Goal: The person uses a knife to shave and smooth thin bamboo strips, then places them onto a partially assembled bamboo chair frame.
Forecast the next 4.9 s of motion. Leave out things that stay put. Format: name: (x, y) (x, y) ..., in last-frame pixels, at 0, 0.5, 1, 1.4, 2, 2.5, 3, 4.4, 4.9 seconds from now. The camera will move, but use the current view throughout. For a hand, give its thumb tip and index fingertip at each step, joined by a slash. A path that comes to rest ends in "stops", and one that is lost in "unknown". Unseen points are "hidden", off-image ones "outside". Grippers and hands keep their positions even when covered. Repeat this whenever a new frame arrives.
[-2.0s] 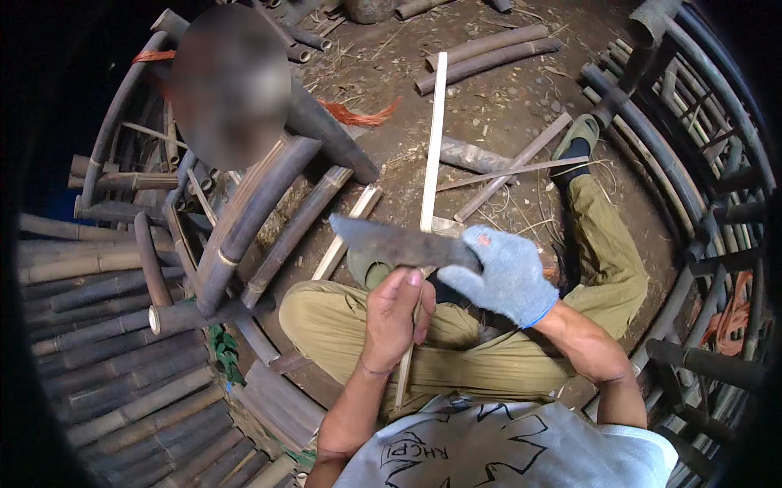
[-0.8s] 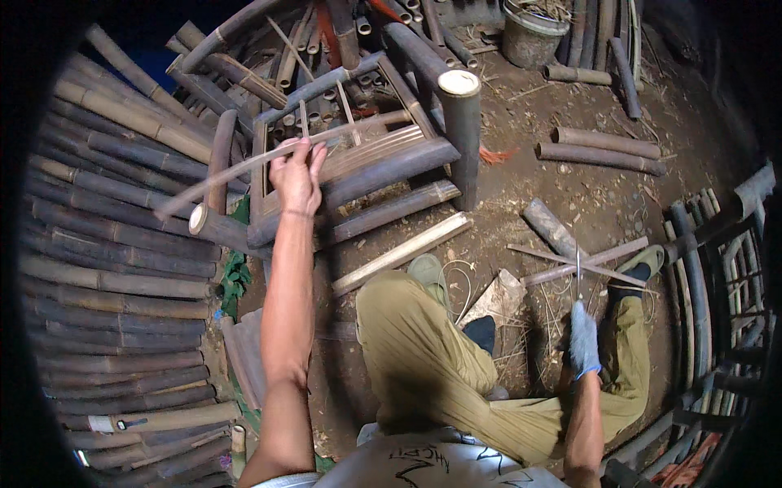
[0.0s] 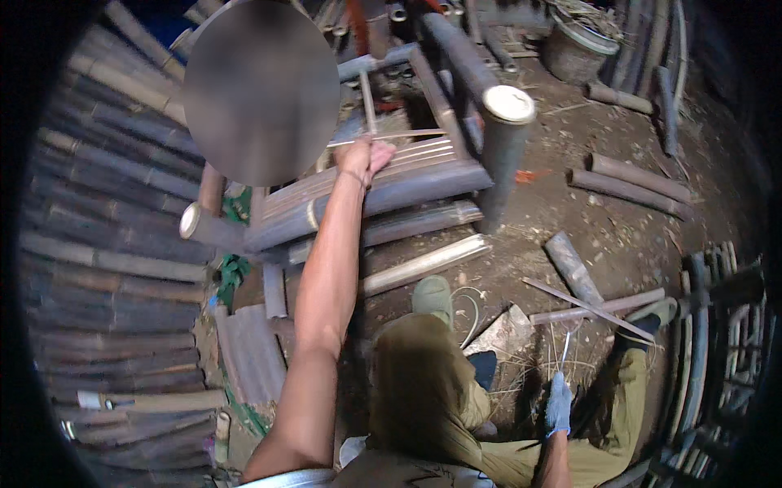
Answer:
large knife with wooden handle: (562, 364) (563, 370) (559, 372) (557, 368) (611, 334) (626, 325) (621, 327) (510, 355) (600, 342)
thin bamboo strip: (364, 140) (362, 137) (371, 150) (363, 157) hidden hidden hidden hidden hidden
thin bamboo strip: (590, 307) (590, 307) (590, 307) (590, 307) (590, 307) (600, 319) (572, 224) (402, 331) (535, 244)
left hand: (380, 133)/(385, 141) (331, 141)/(299, 141) (321, 148)/(306, 164) (418, 162)/(391, 132) (440, 189)/(425, 156) (531, 286)/(544, 254) (522, 272)/(525, 252) (470, 337)/(470, 332) (534, 272)/(527, 262)
right hand: (561, 377)/(551, 391) (561, 381)/(550, 389) (552, 383)/(544, 392) (553, 381)/(549, 396) (599, 327)/(587, 337) (622, 316)/(614, 320) (593, 336)/(593, 331) (510, 363)/(511, 366) (581, 358)/(594, 348)

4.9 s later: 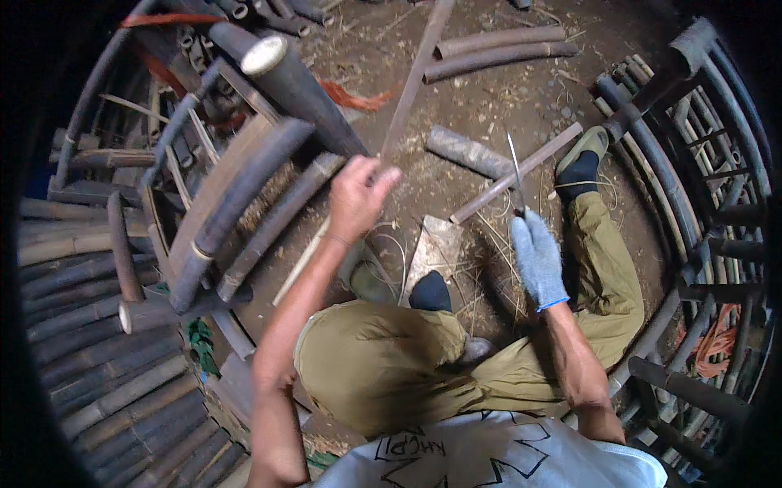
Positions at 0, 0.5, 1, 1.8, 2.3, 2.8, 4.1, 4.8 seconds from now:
large knife with wooden handle: (522, 201) (441, 235) (472, 215) (448, 271) (421, 284) (516, 159) (498, 180) (516, 168)
thin bamboo strip: (385, 152) (422, 188) (442, 237) (434, 219) (416, 242) (421, 256) (414, 255) (457, 282)
left hand: (393, 177)/(385, 173) (409, 283)/(414, 280) (417, 348)/(414, 324) (422, 290)/(429, 266) (404, 327)/(409, 297) (389, 349)/(407, 326) (385, 344)/(400, 323) (418, 373)/(426, 346)
right hand: (511, 228)/(522, 211) (450, 266)/(477, 247) (464, 241)/(489, 236) (449, 294)/(472, 276) (432, 282)/(457, 267) (523, 190)/(532, 193) (509, 207)/(520, 203) (523, 187)/(538, 193)

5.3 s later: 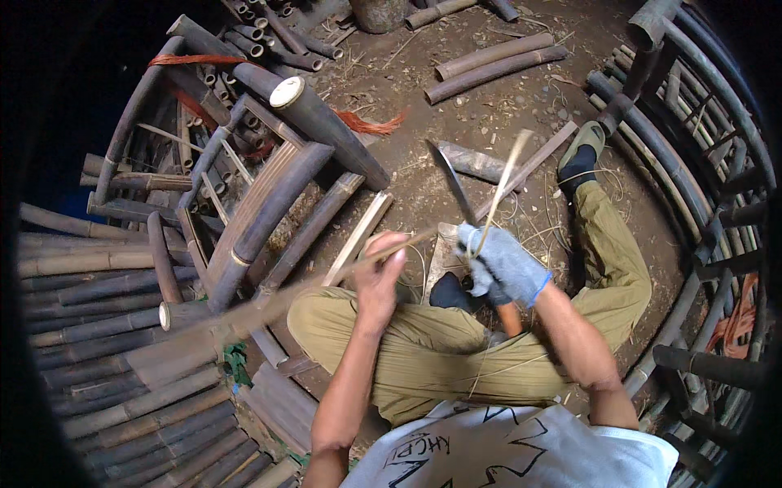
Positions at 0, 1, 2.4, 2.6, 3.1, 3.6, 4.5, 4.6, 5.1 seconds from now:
large knife with wooden handle: (468, 213) (459, 227) (458, 240) (456, 243) (559, 132) (461, 241) (532, 224) (538, 228) (532, 244)
thin bamboo strip: (320, 281) (434, 260) (430, 249) (445, 255) (425, 288) (443, 256) (231, 233) (236, 231) (237, 193)
left hand: (401, 259)/(403, 244) (426, 310)/(429, 297) (413, 292)/(432, 272) (424, 290)/(442, 267) (396, 362)/(418, 337) (436, 296)/(444, 276) (226, 240)/(225, 243) (234, 234)/(233, 239) (235, 193)/(226, 188)
right hand: (465, 224)/(467, 249) (459, 246)/(488, 238) (471, 255)/(494, 241) (460, 263)/(486, 250) (553, 155)/(561, 170) (462, 257)/(487, 245) (535, 238)/(544, 257) (541, 242)/(549, 261) (533, 252)/(538, 267)

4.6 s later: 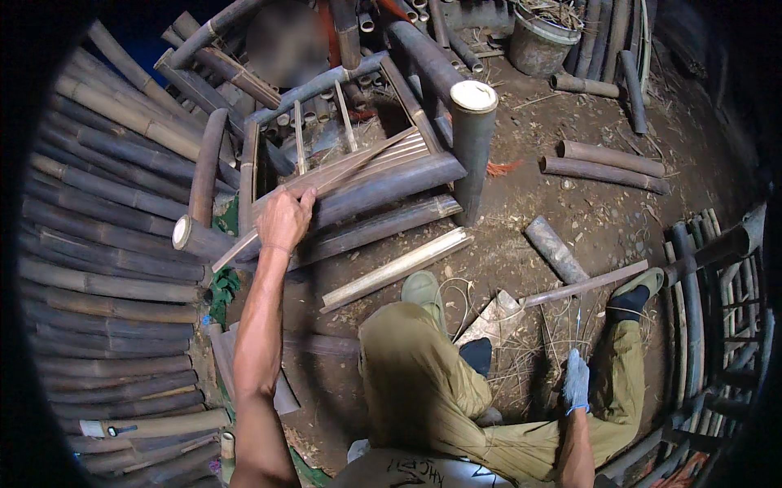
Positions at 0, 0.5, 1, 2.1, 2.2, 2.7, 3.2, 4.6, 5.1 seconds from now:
large knife with wooden handle: (577, 338) (562, 347) (551, 351) (593, 316) (586, 297) (598, 297) (567, 342) (541, 348) (568, 333)
thin bamboo strip: (313, 187) (325, 143) (334, 143) hidden hidden hidden hidden hidden hidden
flat bamboo slat: (584, 285) (584, 285) (584, 285) (584, 285) (584, 285) (592, 283) (528, 274) (517, 309) (553, 304)
left hand: (311, 190)/(303, 191) (324, 142)/(316, 130) (301, 140)/(284, 147) (388, 150)/(370, 142) (396, 162)/(380, 148) (466, 195)/(464, 175) (514, 116)/(525, 120) (518, 306)/(526, 297) (628, 321)/(637, 258)
right hand: (573, 351)/(568, 369) (560, 355)/(556, 369) (552, 361)/(549, 364) (566, 320)/(563, 331) (569, 300)/(561, 312) (582, 297)/(576, 305) (545, 356)/(550, 344) (535, 378)/(546, 355) (539, 359)/(544, 339)

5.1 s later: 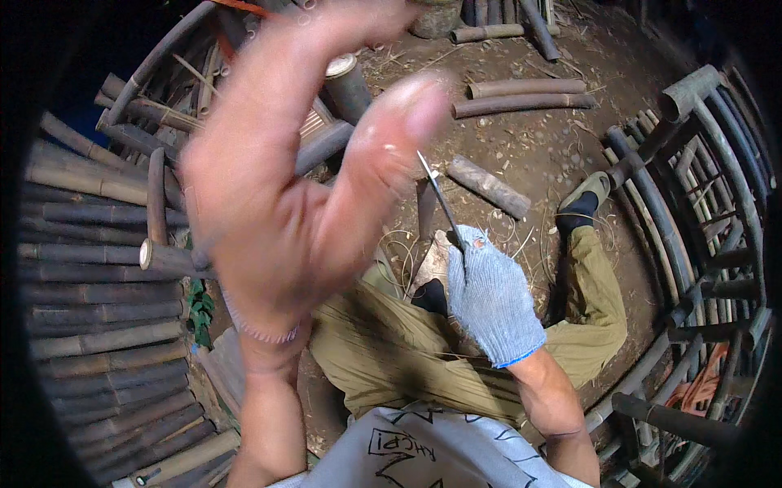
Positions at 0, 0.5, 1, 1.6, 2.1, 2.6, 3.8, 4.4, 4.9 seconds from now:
large knife with wooden handle: (455, 229) (442, 241) (486, 226) (422, 257) (497, 184) (447, 260) (503, 181) (509, 191) (486, 197)
flat bamboo slat: (426, 207) (390, 222) (319, 240) (404, 193) (450, 240) (438, 199) (414, 226) (461, 254) (419, 240)
left hand: (406, 149)/(390, 94) (466, 160)/(444, 105) (282, 253)/(275, 248) (392, 270)/(393, 271) (402, 346)/(404, 327) (414, 266)/(428, 276) (379, 306)/(404, 295) (406, 322)/(425, 306) (388, 321)/(403, 304)
right hand: (430, 264)/(432, 244) (441, 247)/(440, 260) (479, 240)/(485, 227) (422, 272)/(446, 257) (495, 195)/(511, 202) (450, 273)/(470, 262) (505, 202)/(519, 205) (498, 210)/(514, 214) (492, 221)/(506, 222)

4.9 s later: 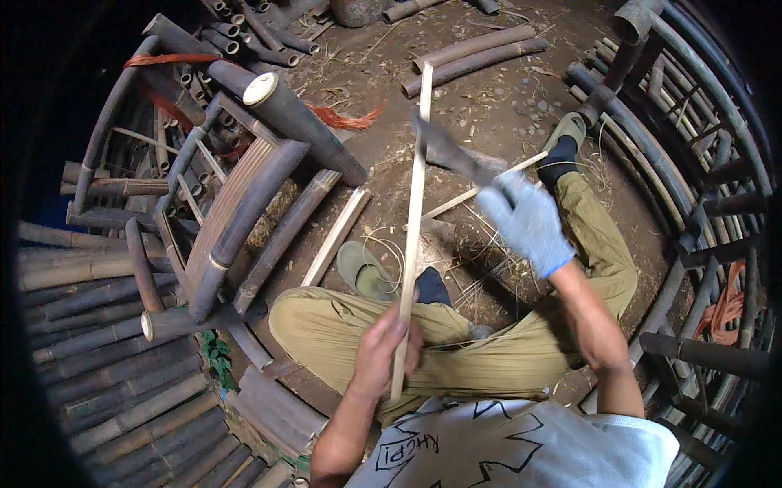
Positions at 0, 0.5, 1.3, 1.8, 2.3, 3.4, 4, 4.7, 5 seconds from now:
large knife with wooden handle: (474, 171) (449, 216) (458, 205) (469, 169) (452, 220) (508, 153) (445, 240) (450, 245) (457, 227)
flat bamboo slat: (413, 232) (430, 221) (373, 310) (431, 253) (425, 252) (448, 284) (433, 253) (428, 245) (438, 253)
left hand: (398, 321)/(412, 299) (424, 295)/(428, 274) (423, 244)/(420, 223) (417, 303)/(430, 289) (419, 315)/(420, 291) (426, 341)/(432, 317) (412, 292)/(431, 268) (417, 287)/(427, 269) (430, 302)/(435, 278)
right hand: (485, 195)/(501, 192) (453, 230)/(474, 220) (440, 214)/(443, 237) (470, 197)/(486, 199) (465, 224)/(487, 218) (517, 170)/(527, 179) (447, 261)/(467, 242) (458, 261)/(481, 244) (463, 240)/(485, 228)

